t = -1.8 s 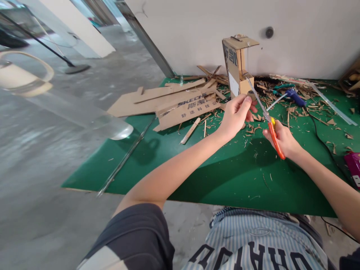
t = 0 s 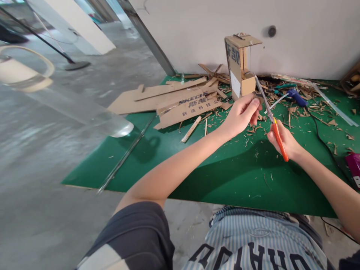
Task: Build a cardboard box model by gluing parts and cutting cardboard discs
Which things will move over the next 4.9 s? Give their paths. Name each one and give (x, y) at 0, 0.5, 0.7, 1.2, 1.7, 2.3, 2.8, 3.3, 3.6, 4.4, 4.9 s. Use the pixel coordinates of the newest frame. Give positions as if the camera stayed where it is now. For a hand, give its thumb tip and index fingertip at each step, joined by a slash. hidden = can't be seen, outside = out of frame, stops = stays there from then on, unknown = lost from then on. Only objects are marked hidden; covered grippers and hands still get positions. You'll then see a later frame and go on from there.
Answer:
left hand: (262, 97)/(258, 111) (265, 96)/(255, 110) (264, 94)/(258, 108) (262, 96)/(257, 108) (269, 96)/(253, 111) (266, 94)/(256, 110) (269, 98)/(254, 111) (264, 95)/(254, 108) (261, 102)/(250, 111) (267, 97)/(259, 105) (267, 96)/(251, 110)

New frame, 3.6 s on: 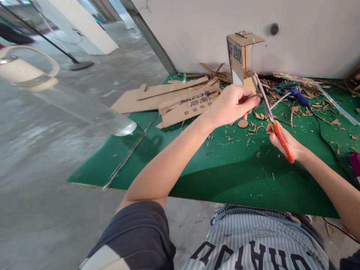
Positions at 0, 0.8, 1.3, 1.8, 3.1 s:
left hand: (264, 101)/(252, 109) (270, 96)/(262, 103) (270, 94)/(253, 109) (270, 94)/(255, 109) (263, 91)/(263, 102)
right hand: (268, 136)/(269, 134) (267, 129)/(272, 132) (265, 134)/(271, 132) (266, 132)/(273, 133) (265, 130)/(271, 132)

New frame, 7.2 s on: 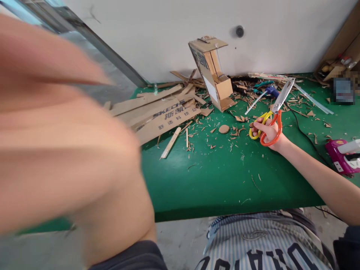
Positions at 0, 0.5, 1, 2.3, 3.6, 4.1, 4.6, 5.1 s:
scissors with orange and yellow handles: (274, 112) (276, 112) (273, 113) (267, 115) (262, 127) stops
small cardboard disc: hidden (223, 127) (224, 130) (239, 136) hidden hidden hidden hidden
small cardboard disc: (224, 129) (224, 129) (227, 132) (241, 136) hidden (242, 140) stops
thin wooden stick: hidden hidden hidden hidden hidden hidden (269, 97) (260, 128)
right hand: (251, 122)/(259, 122) (250, 122)/(259, 122) (248, 125)/(257, 122) (241, 129)/(251, 124) (273, 134)/(277, 131) (262, 118)/(261, 119) (265, 96)/(262, 103) (251, 128)/(249, 132)

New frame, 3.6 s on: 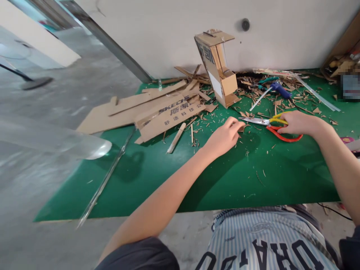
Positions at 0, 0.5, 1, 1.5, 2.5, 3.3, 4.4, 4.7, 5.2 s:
thin wooden stick: hidden hidden (276, 93) (265, 125) (247, 130) (246, 130) hidden hidden hidden
left hand: (236, 132)/(245, 127) (246, 136)/(245, 133) (245, 130)/(242, 129) (242, 127)/(245, 123) stops
right hand: (278, 131)/(281, 128) (266, 115)/(265, 116) (271, 92)/(268, 100) (257, 124)/(254, 129) (253, 136)/(243, 129) (253, 137)/(243, 130) stops

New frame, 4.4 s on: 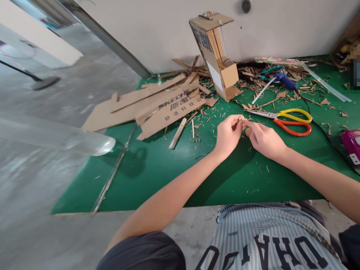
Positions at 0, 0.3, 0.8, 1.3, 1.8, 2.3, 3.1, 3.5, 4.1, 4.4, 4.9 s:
left hand: (243, 121)/(245, 120) (243, 121)/(245, 120) (242, 123)/(246, 120) (240, 125)/(245, 121) (241, 125)/(245, 122) (241, 124)/(245, 121) (241, 124)/(246, 121) (242, 124)/(247, 122) (242, 123)/(247, 121) (243, 124)/(246, 117) (247, 127)/(249, 117)
right hand: (254, 132)/(244, 122) (254, 133)/(244, 124) (254, 133)/(244, 125) (253, 128)/(244, 126) (252, 131)/(244, 126) (252, 129)/(244, 125) (252, 128)/(244, 125) (251, 129)/(244, 125) (254, 131)/(245, 124) (251, 125)/(246, 122) (255, 129)/(245, 127)

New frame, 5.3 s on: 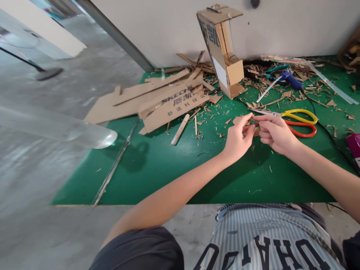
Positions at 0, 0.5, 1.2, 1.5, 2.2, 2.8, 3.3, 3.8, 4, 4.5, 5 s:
small cardboard disc: (249, 122) (248, 123) (239, 120) (238, 120) (234, 109) (219, 108) (232, 116) (228, 117) hidden hidden hidden
small cardboard disc: (255, 132) (255, 132) (255, 132) (255, 132) (255, 132) (255, 132) (255, 132) (255, 132) (255, 132) (262, 128) (258, 130)
thin wooden stick: (255, 123) (256, 121) (254, 118) (253, 117) (254, 119) (253, 120) (258, 115) (257, 115) (256, 115) (265, 115) (260, 114)
left hand: (253, 126)/(254, 115) (253, 123)/(256, 114) (240, 123)/(241, 112) (234, 117)/(238, 110) (234, 113)/(236, 111) (224, 105)/(224, 106) (238, 116)/(237, 117) (236, 118)/(231, 125) (243, 128)/(240, 134) (245, 127)/(260, 129) (223, 118)/(235, 105)
right hand: (257, 123)/(254, 120) (254, 118)/(259, 119) (258, 119)/(258, 116) (256, 121)/(256, 118) (256, 123)/(255, 122) (254, 124)/(254, 123) (258, 117)/(259, 117) (257, 116)/(259, 116) (257, 115)/(259, 115) (266, 114)/(265, 113) (264, 116)/(261, 116)

